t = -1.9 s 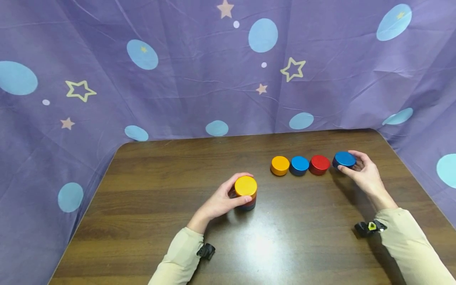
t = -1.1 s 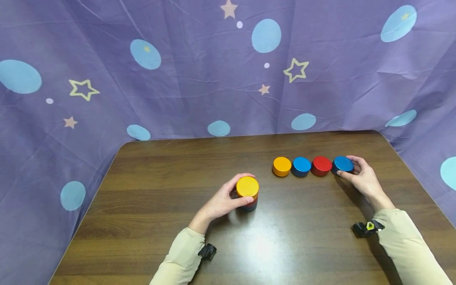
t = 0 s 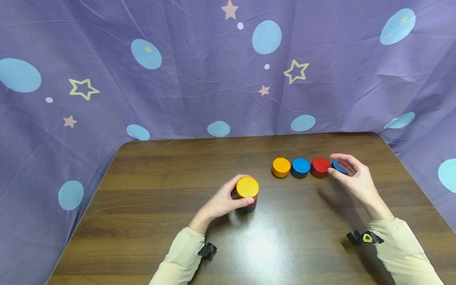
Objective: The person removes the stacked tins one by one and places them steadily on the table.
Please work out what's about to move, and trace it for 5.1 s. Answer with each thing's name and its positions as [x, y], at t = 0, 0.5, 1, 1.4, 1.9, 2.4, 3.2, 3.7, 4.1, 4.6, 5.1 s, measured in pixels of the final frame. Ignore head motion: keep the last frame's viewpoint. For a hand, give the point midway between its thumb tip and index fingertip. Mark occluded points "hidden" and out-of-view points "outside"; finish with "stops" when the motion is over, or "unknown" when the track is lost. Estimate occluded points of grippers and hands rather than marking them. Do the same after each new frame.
yellow round tin: [247, 188] [247, 188] [247, 188] [247, 188] [247, 188] [247, 188] [249, 189] [258, 187] [268, 185] [277, 184] [295, 179]
right hand: [324, 163] [308, 172] [294, 178] [277, 185] [258, 187] [247, 187] [244, 189] [254, 187] [263, 185] [273, 183] [291, 178]

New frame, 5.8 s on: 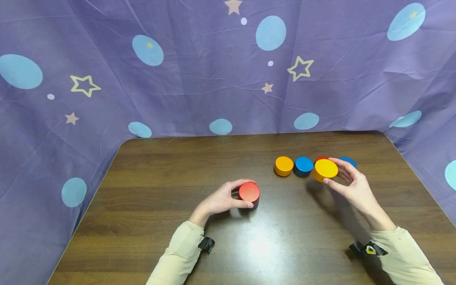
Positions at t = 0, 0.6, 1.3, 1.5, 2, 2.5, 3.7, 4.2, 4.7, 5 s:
yellow round tin: [325, 170] [346, 166] [366, 164] [369, 163] [371, 165] [368, 167] stops
right hand: [321, 170] [342, 165] [362, 164] [366, 163] [368, 165] [364, 168] [360, 153] [320, 163] [292, 177] [275, 186]

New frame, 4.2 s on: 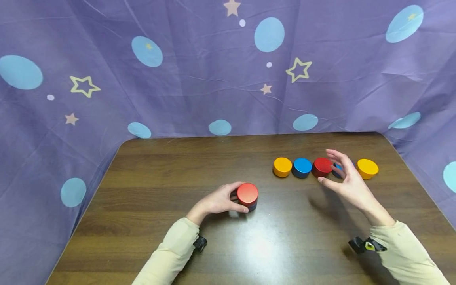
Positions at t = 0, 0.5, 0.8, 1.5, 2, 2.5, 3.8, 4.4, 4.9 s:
red round tin: [247, 195] [247, 195] [247, 195] [247, 195] [248, 195] [269, 188] [294, 184] [306, 185] [308, 185]
right hand: [318, 164] [291, 178] [273, 187] [246, 195] [243, 193] [263, 186] [289, 181] [301, 182] [304, 183]

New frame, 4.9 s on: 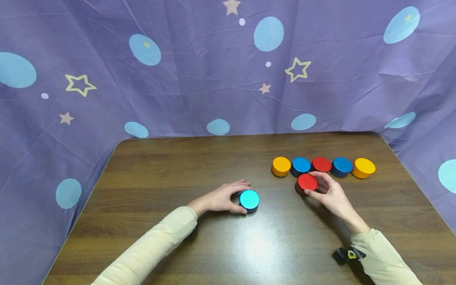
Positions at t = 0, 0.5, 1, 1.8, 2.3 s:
blue round tin: [249, 201] [250, 200] [252, 197] [268, 188] [280, 189]
left hand: [245, 201] [245, 201] [247, 197] [263, 188] [273, 189]
right hand: [303, 182] [305, 180] [317, 174] [330, 173] [329, 175]

